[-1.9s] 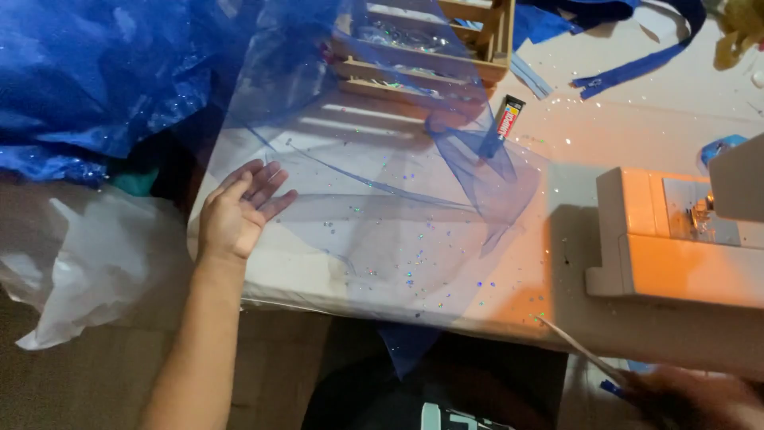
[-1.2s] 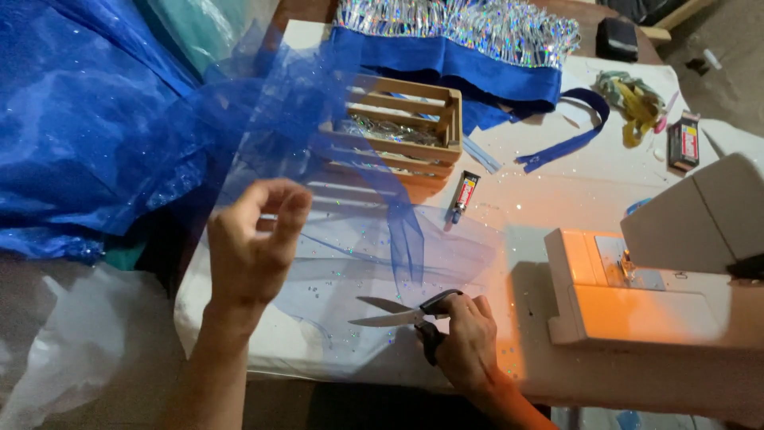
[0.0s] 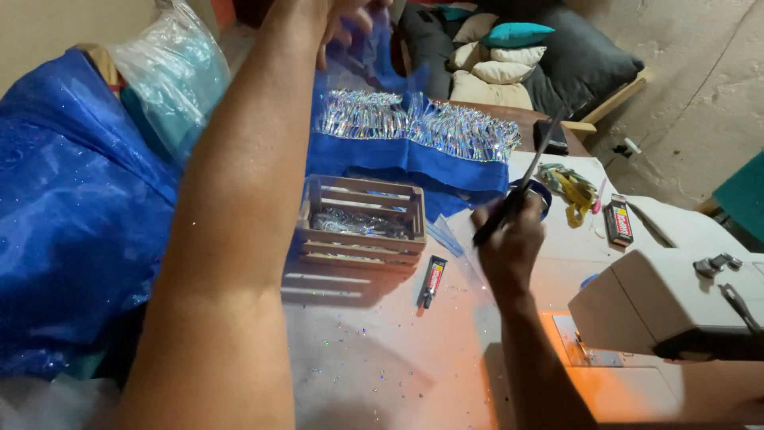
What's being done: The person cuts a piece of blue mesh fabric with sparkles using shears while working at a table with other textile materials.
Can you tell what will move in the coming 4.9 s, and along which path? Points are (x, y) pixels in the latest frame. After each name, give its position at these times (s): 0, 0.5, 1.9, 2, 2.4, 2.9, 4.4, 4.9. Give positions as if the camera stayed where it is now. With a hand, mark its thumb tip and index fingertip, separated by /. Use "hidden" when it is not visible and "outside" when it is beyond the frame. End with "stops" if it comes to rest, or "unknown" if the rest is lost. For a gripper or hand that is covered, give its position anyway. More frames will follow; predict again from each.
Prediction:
black-handled shears: (521, 191) (461, 298) (488, 428) outside outside outside outside outside
sheer blue mesh fabric: (370, 179) (325, 199) (319, 325) (323, 326) (323, 326) (323, 326) (323, 342) (323, 340)
right hand: (477, 206)/(504, 207) (460, 306)/(455, 303) outside outside outside outside outside outside

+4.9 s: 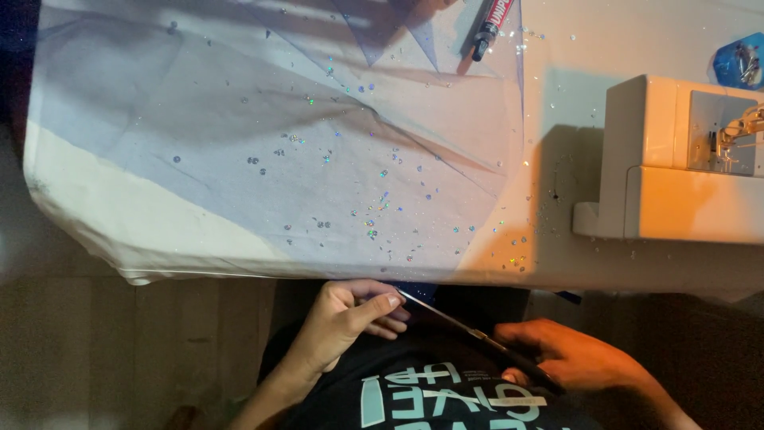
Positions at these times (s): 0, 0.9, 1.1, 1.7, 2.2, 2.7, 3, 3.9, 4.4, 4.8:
black-handled shears: (483, 338) (472, 327) (457, 318) (452, 314) (424, 299) (407, 288) (385, 278) (347, 259) (344, 252) (318, 236)
sheer blue mesh fabric: (304, 102) (308, 100) (310, 100) (314, 96) (313, 86) (315, 83) (313, 79) (315, 69) stops
left hand: (397, 299)/(404, 301) (397, 300)/(408, 298) (398, 300)/(404, 299) (392, 301)/(396, 300) (354, 276)/(367, 280) (350, 276)/(367, 285) (352, 278)/(367, 284) (353, 281)/(361, 292) (353, 281)/(364, 289) (356, 279)/(342, 307)
right hand: (501, 376)/(496, 368) (493, 370)/(482, 343) (475, 366)/(467, 346) (465, 356)/(470, 354) (456, 347)/(437, 320) (427, 332)/(412, 314) (402, 324)/(394, 307) (358, 305)/(360, 295) (353, 295)/(383, 302) (325, 279)/(349, 288)

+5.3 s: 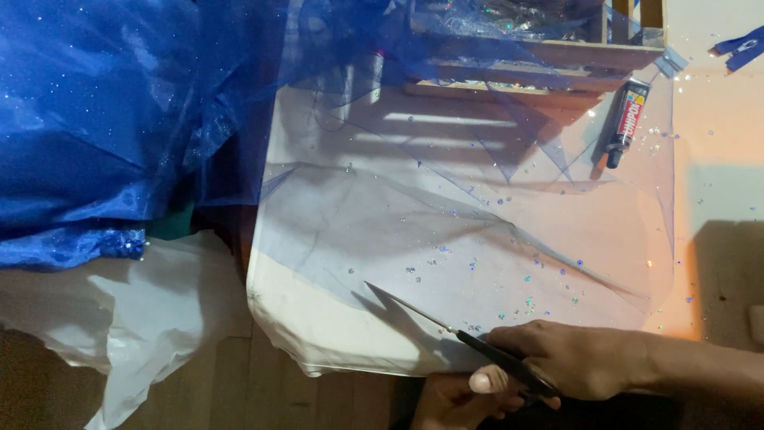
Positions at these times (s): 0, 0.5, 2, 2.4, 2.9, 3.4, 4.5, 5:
black-handled shears: (458, 334) (448, 327) (388, 295) (378, 287) (354, 274) (337, 266) (526, 205) (458, 169)
sheer blue mesh fabric: (460, 185) (459, 186) (461, 185) (460, 183) (462, 183) (460, 181) (437, 157) (416, 134)
left hand: (508, 381)/(516, 395) (508, 387)/(516, 391) (509, 387)/(516, 393) (510, 386)/(516, 392) (509, 389)/(518, 396) (510, 390)/(517, 397) (378, 369)/(373, 365) (308, 273)/(306, 267)
right hand: (480, 382)/(506, 390) (479, 367)/(498, 383) (385, 335)/(441, 341) (371, 329)/(432, 333) (345, 314)/(399, 322) (324, 302)/(388, 302) (525, 269)/(555, 229) (501, 196)/(494, 168)

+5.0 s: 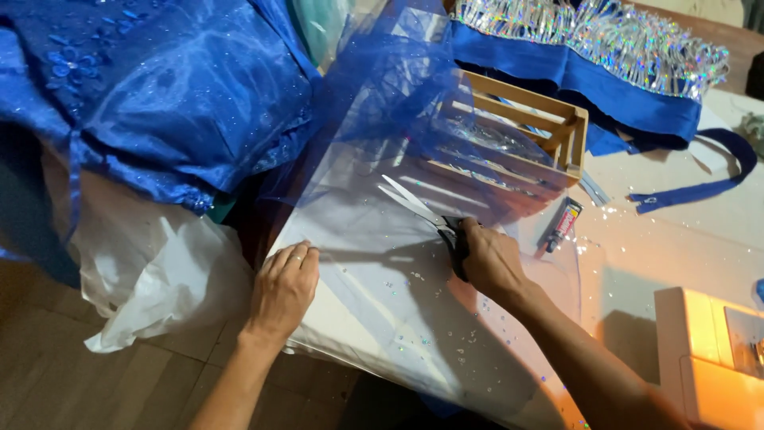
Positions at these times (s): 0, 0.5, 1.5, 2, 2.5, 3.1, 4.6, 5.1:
black-handled shears: (442, 227) (538, 236) (598, 209) (615, 204) (659, 335) (493, 100) (520, 221) (532, 342)
sheer blue mesh fabric: (418, 191) (432, 204) (451, 222) (447, 229) (460, 236) (451, 207) (487, 216) (490, 225)
narrow strip of blue mesh: (370, 320) (370, 320) (388, 346) outside hidden hidden hidden hidden
left hand: (315, 259)/(316, 254) (327, 266)/(336, 258) (373, 345)/(373, 330) outside (469, 421)/(488, 420) (380, 77)/(368, 91) (307, 171)/(301, 166) (402, 261)/(394, 226)
right hand: (469, 255)/(467, 233) (545, 271)/(547, 259) (585, 257)/(616, 246) (605, 248)/(619, 242) (687, 385)/(709, 367) (509, 136)/(512, 114) (526, 260)/(527, 234) (556, 394)/(554, 374)

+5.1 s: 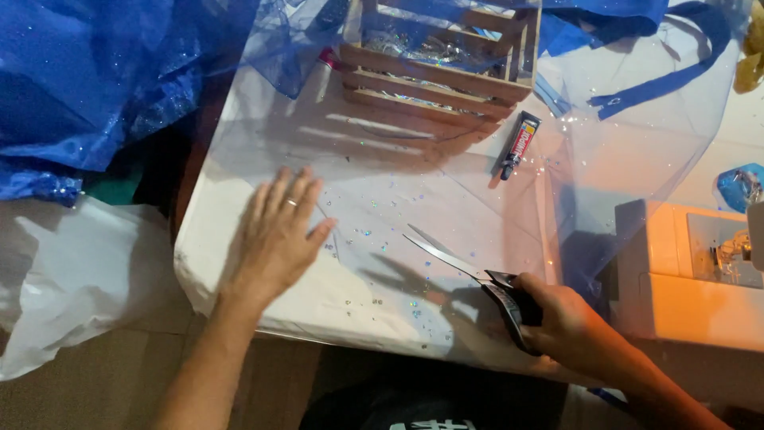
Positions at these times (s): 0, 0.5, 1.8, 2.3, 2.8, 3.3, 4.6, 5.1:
black-handled shears: (489, 282) (491, 289) (485, 342) (447, 317) (440, 314) (426, 305) (384, 266) (368, 253)
sheer blue mesh fabric: (430, 161) (426, 160) (429, 158) (422, 151) (419, 151) (419, 150) (409, 141) (409, 144)
left hand: (332, 221)/(318, 179) (243, 187)/(230, 172) (396, 297)/(388, 293) (390, 298)/(381, 295) (366, 287)/(358, 273) (364, 286)/(357, 274) (355, 283)/(354, 272) (343, 270)/(349, 275)
right hand: (516, 331)/(513, 312) (515, 341)/(521, 330) (510, 379)/(508, 391) (454, 356)/(492, 370) (449, 344)/(482, 363) (431, 340)/(471, 356) (382, 301)/(422, 315) (362, 283)/(409, 305)

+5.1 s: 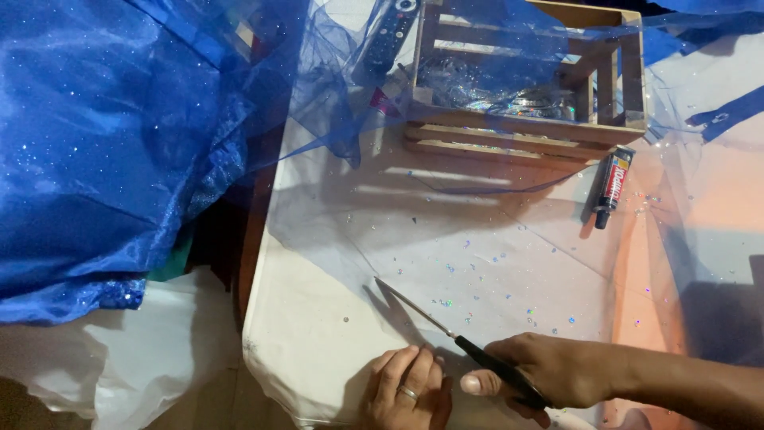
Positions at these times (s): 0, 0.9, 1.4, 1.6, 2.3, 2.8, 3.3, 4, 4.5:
black-handled shears: (458, 340) (428, 319) (412, 306) (406, 301) (385, 286) (372, 276) (367, 271) (357, 262) (516, 244)
sheer blue mesh fabric: (492, 205) (491, 205) (492, 203) (490, 203) (492, 204) (492, 203) (492, 203) (492, 202) (513, 225)
left hand: (432, 363)/(438, 366) (429, 362)/(435, 362) (441, 377)/(439, 355) (440, 379)/(440, 354) (443, 379)/(439, 360) (446, 376)/(440, 361) (447, 377)/(442, 363) (447, 379)/(442, 363) (435, 375)/(420, 349)
right hand: (460, 383)/(519, 407) (424, 358)/(463, 382) (403, 342)/(463, 367) (396, 338)/(458, 360) (372, 323)/(437, 337) (356, 312)/(421, 332) (351, 306)/(418, 325) (341, 299)/(407, 312) (541, 260)/(549, 250)

